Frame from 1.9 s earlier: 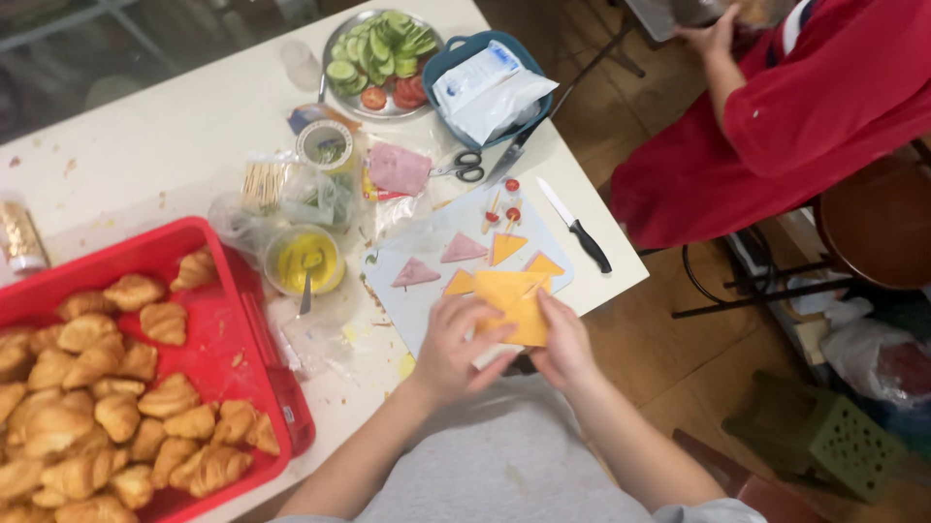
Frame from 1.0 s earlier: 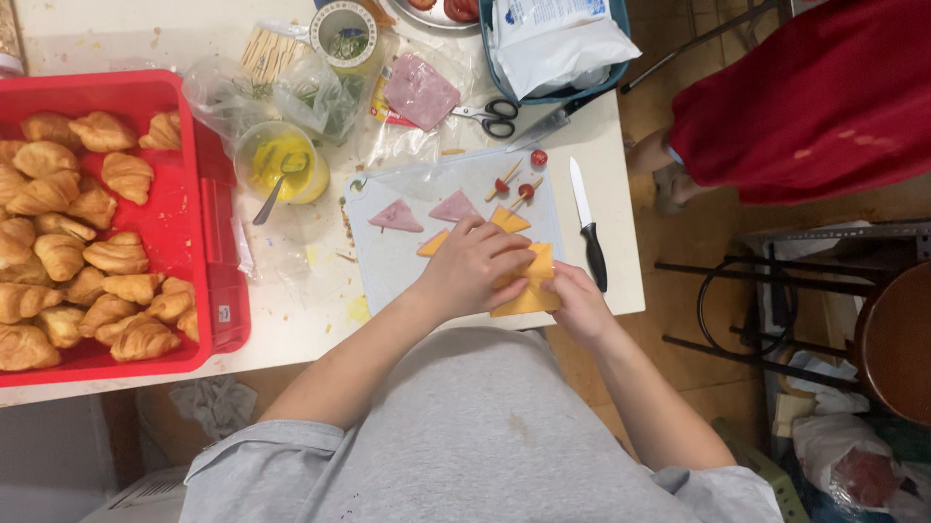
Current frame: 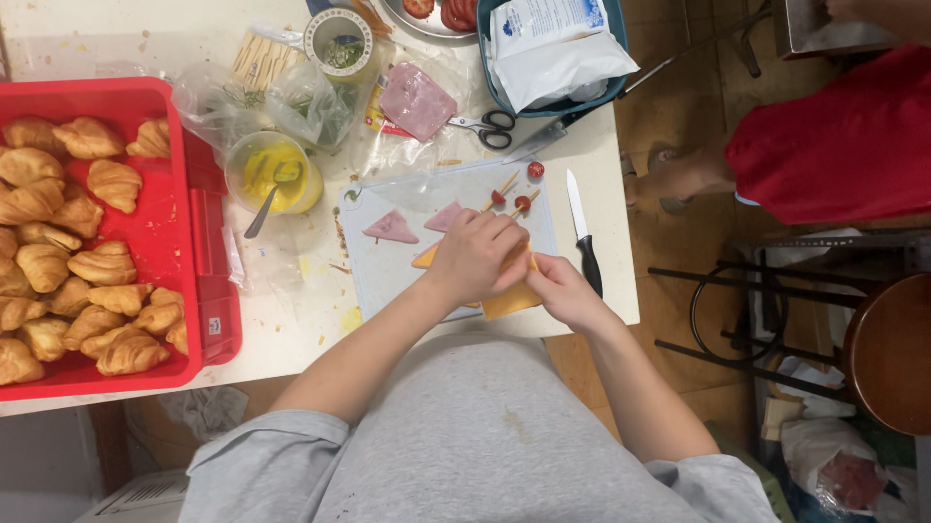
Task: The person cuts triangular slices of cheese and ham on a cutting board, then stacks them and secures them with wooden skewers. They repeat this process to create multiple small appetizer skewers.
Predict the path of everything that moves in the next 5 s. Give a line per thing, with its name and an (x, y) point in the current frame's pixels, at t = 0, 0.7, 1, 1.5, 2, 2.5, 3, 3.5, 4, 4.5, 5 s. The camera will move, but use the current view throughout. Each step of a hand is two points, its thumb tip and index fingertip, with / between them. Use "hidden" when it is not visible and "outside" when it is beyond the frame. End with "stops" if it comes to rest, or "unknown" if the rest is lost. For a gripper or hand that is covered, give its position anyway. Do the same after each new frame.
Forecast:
yellow cheese slice: (514, 291) (516, 292) (508, 275) (525, 266) (531, 260) (533, 257) (526, 271) (516, 278) (540, 285) (505, 278) (506, 289)
clear plastic cheese wrapper: (514, 291) (516, 292) (508, 272) (522, 262) (526, 251) (526, 248) (515, 261) (511, 273) (519, 284) (501, 282) (503, 289)
left hand: (523, 257)/(518, 245) (520, 257)/(514, 248) (497, 224)/(488, 223) (500, 248)/(498, 243) (497, 221)/(493, 221) (493, 236)/(489, 237) (476, 237)/(472, 230) (487, 240)/(500, 249) (505, 267)/(512, 274) (500, 268)/(504, 273) (506, 274)/(502, 275)
right hand: (525, 271)/(508, 273) (525, 269)/(509, 272) (526, 270)/(508, 269) (537, 269)/(523, 247) (530, 264)/(520, 244) (527, 264)/(521, 251) (527, 281)/(516, 265) (541, 264)/(524, 249) (546, 237)/(496, 263) (522, 239)/(481, 255) (528, 256)/(487, 257)

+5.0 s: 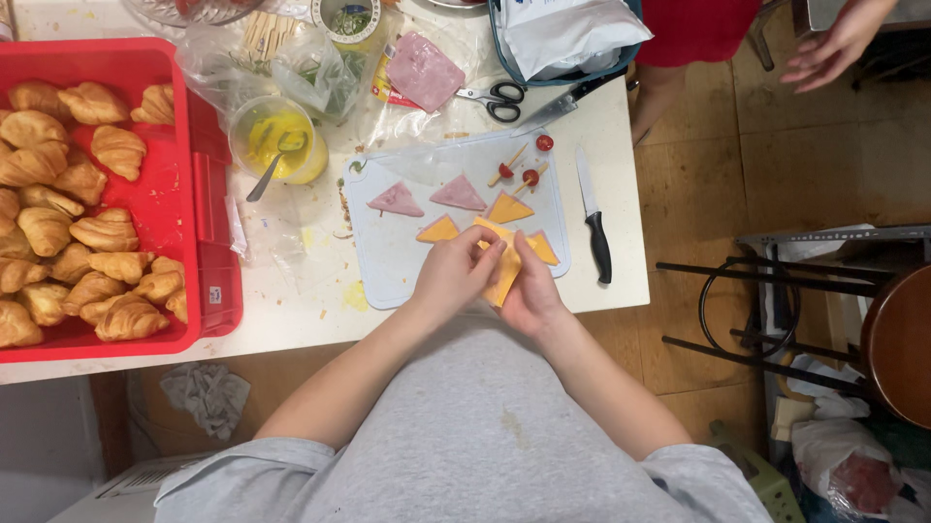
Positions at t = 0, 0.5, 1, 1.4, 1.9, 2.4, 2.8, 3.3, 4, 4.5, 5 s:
yellow cheese slice: (500, 263) (497, 255) (500, 244) (496, 254) (457, 297) (455, 277) (414, 259) (389, 261) (362, 258) stops
clear plastic cheese wrapper: (498, 263) (488, 252) (463, 242) (431, 251) (456, 310) (433, 317) (399, 311) (369, 297) (339, 293) stops
yellow cheese triangle: hidden hidden hidden hidden hidden hidden hidden hidden (428, 245) (442, 212) (441, 211)
left hand: (500, 247)/(497, 248) (478, 228)/(477, 230) (434, 214)/(435, 218) (375, 227)/(380, 229) (390, 274)/(426, 244) (437, 266)/(446, 263) (404, 251)/(412, 246) (386, 247)/(393, 244) (358, 243)/(366, 242) stops
right hand: (523, 231)/(483, 233) (499, 252)/(490, 229) (503, 243)/(496, 212) (505, 246)/(485, 221) (469, 284)/(453, 284) (472, 271)/(466, 256) (415, 276)/(427, 238) (405, 265)/(414, 250) (451, 238)/(443, 241) (446, 213)/(448, 203) (448, 211)/(456, 200)

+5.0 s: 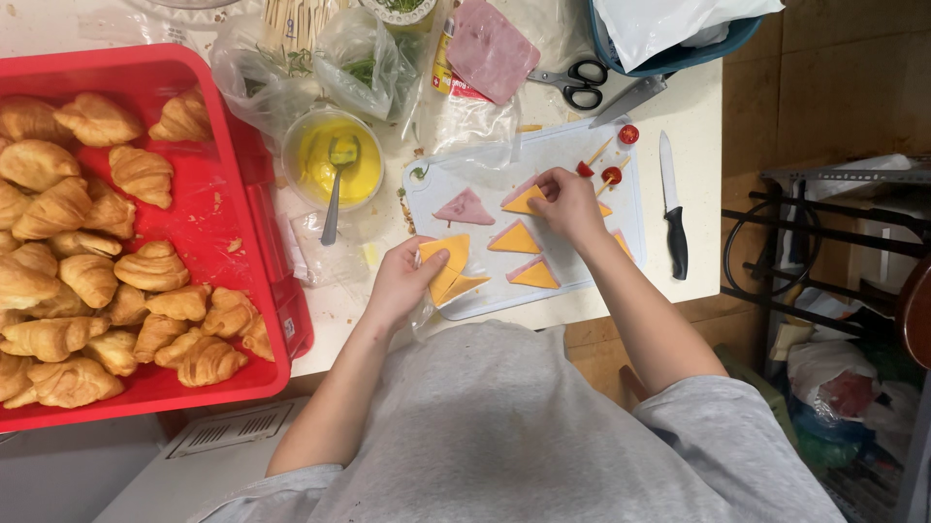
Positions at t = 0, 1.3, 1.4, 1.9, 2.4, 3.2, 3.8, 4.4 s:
yellow cheese slice: (451, 269) (451, 269) (451, 268) (451, 268) (452, 271) (393, 266) (449, 282) (451, 310)
clear plastic cheese wrapper: (431, 308) (430, 310) (429, 309) (428, 309) (430, 312) (384, 313) (439, 336) (423, 350)
yellow cheese triangle: (524, 200) (524, 194) (524, 194) (524, 196) (521, 200) (496, 246) hidden hidden
pink ham triangle: (519, 193) (519, 193) (519, 193) (519, 193) (519, 195) (496, 243) hidden hidden
left hand: (446, 254)/(449, 250) (448, 254)/(452, 252) (447, 255)/(451, 252) (447, 255)/(451, 251) (447, 257)/(451, 253) (383, 253)/(387, 242) (449, 294)/(446, 257) (457, 321)/(461, 266)
right hand: (532, 202)/(540, 187) (525, 206)/(545, 189) (526, 206)/(547, 188) (526, 206)/(546, 186) (523, 206)/(544, 190) (501, 249)/(503, 240) (482, 303)/(473, 279) (479, 314)/(468, 300)

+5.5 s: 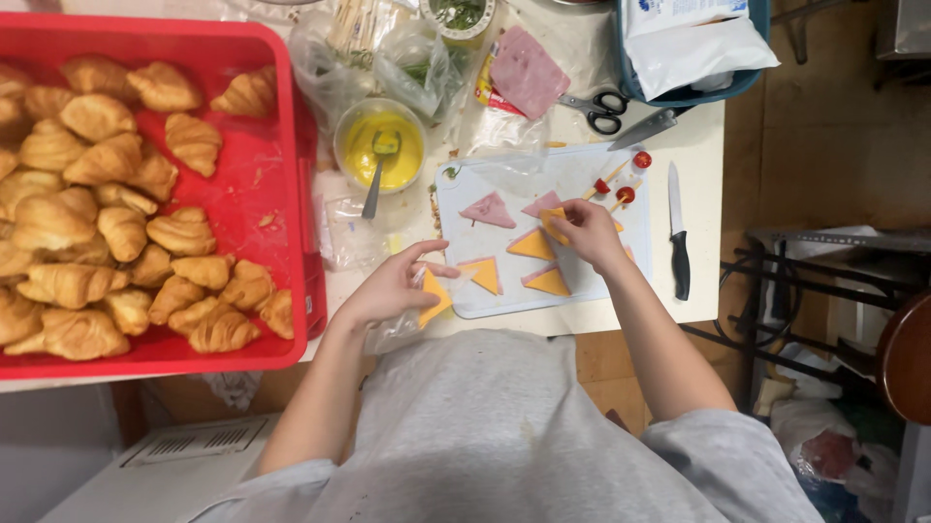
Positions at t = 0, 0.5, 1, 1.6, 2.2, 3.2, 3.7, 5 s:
yellow cheese slice: (433, 298) (437, 294) (437, 297) (437, 297) (439, 301) (501, 316) (554, 332) (454, 283)
clear plastic cheese wrapper: (399, 327) (399, 322) (397, 322) (396, 321) (397, 326) (477, 354) (550, 368) (448, 333)
yellow cheese triangle: (554, 224) (539, 211) (536, 208) (531, 206) (533, 202) (541, 210) stops
left hand: (435, 303)/(450, 247) (437, 302)/(456, 244) (437, 304)/(460, 245) (435, 305)/(459, 247) (437, 311)/(462, 250) (487, 317)/(485, 260) (560, 341)/(558, 328) (458, 294)/(452, 280)
right hand: (552, 220)/(551, 214) (544, 215)/(553, 202) (539, 215)/(555, 200) (535, 214)/(553, 199) (516, 246)/(534, 211) (525, 306)/(516, 293) (574, 329)/(583, 296) (477, 284)/(465, 268)

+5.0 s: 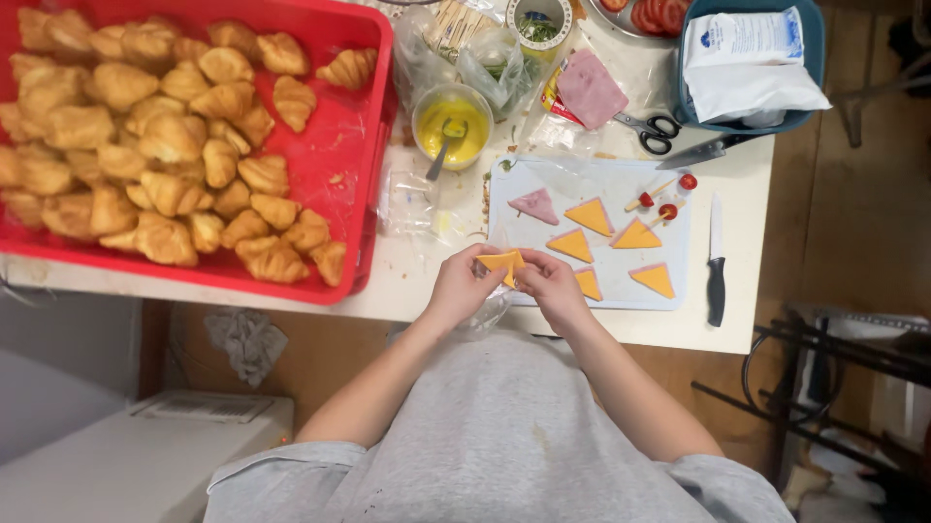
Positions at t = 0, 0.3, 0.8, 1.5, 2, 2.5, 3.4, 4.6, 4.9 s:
yellow cheese slice: (500, 264) (484, 247) (458, 237) (452, 234) (451, 234) (453, 233) (452, 234) (457, 231) (476, 231)
clear plastic cheese wrapper: (487, 307) (477, 282) (463, 257) (451, 260) (449, 260) (449, 259) (449, 261) (453, 268) (463, 274)
yellow cheese triangle: hidden hidden (517, 240) (524, 210) (521, 210) (523, 208) (524, 210) (509, 221) (506, 214)
pink ham triangle: (534, 205) (534, 205) (534, 205) (534, 205) (534, 205) (534, 205) (521, 205) (505, 218) (505, 208)
left hand: (504, 271)/(500, 259) (484, 253)/(480, 239) (460, 242)/(460, 230) (456, 242)/(455, 231) (455, 240)/(454, 231) (457, 239)/(456, 228) (456, 240)/(456, 229) (458, 250)/(462, 222) (478, 253)/(484, 223)
right hand: (521, 271)/(512, 257) (515, 252)/(505, 240) (535, 241)/(526, 237) (527, 215)/(538, 207) (525, 216)/(542, 213) (526, 213)/(542, 207) (528, 214)/(540, 202) (516, 221)/(521, 212) (479, 247)/(493, 221)

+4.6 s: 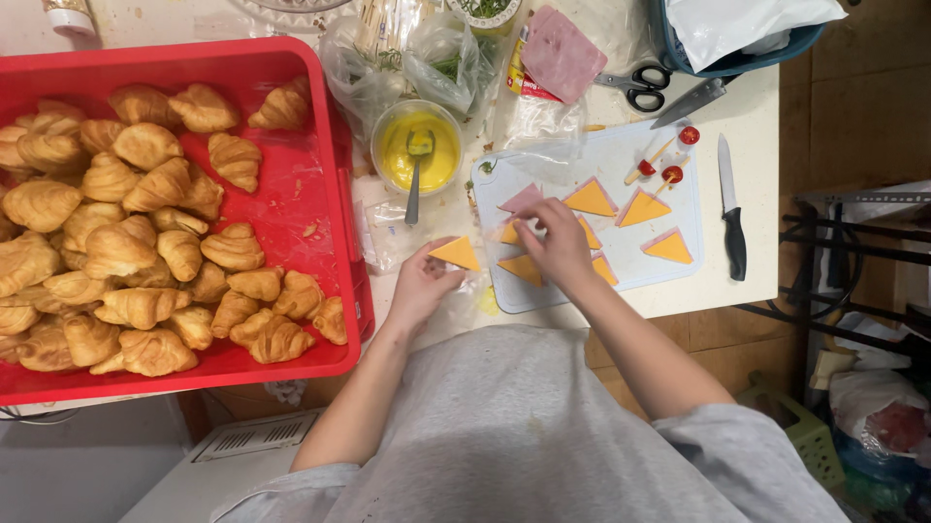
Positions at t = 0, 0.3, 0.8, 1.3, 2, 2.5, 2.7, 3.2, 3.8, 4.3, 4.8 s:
yellow cheese slice: (457, 254) (478, 255) (492, 260) (531, 235) (511, 205) stops
clear plastic cheese wrapper: (463, 295) (475, 302) (475, 296) (445, 288) stops
left hand: (464, 275)/(459, 242) (485, 277)/(483, 240) (492, 273)/(486, 249) (450, 252)/(444, 235) stops
right hand: (518, 229)/(520, 219) (488, 277)/(495, 246) (496, 270)/(499, 246) (539, 234)/(537, 235) (515, 204)/(528, 204) (525, 206)/(534, 204) (522, 204)/(533, 200) (525, 207)/(541, 203) (519, 212)/(542, 193) (533, 198)/(540, 185) (532, 192)/(537, 193)

